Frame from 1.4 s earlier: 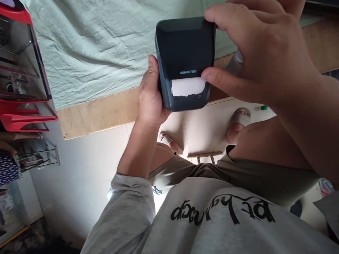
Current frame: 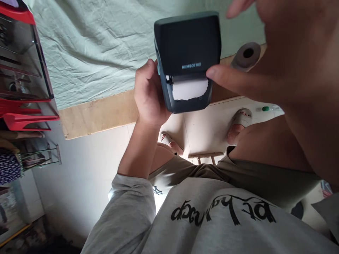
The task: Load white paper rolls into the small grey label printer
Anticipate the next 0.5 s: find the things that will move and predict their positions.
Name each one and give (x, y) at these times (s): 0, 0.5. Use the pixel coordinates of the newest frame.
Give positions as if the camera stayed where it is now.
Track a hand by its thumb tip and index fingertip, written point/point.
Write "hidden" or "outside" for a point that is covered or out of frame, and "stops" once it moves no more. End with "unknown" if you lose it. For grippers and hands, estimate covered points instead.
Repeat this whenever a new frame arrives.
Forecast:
white paper roll with jagged end: (190, 89) (191, 59)
left hand: (154, 59)/(177, 58) (164, 56)/(179, 49)

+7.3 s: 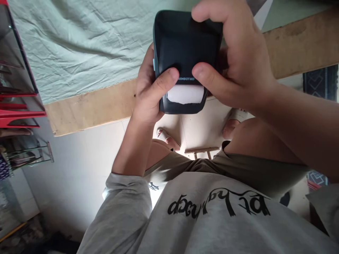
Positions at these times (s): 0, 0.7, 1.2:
left hand: (174, 66)/(173, 40) (171, 61)/(188, 29) (153, 49)/(183, 40)
right hand: (201, 77)/(196, 19) (207, 79)/(204, 22) (205, 84)/(202, 21)

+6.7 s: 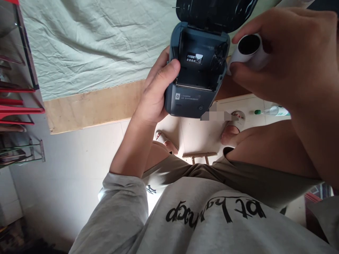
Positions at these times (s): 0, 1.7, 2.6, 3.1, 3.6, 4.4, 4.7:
small grey label printer: (197, 69) (195, 72) (194, 76) (193, 69) (197, 70) (193, 71) (193, 59)
white paper roll with jagged end: (250, 51) hidden (204, 55) (193, 75) (196, 92) (190, 94) (190, 88)
left hand: (176, 59)/(191, 45) (175, 61)/(189, 48) (177, 64)/(188, 38) (187, 87)/(181, 30) (186, 92)/(172, 31) (184, 69)/(191, 55) (158, 50)/(180, 27)

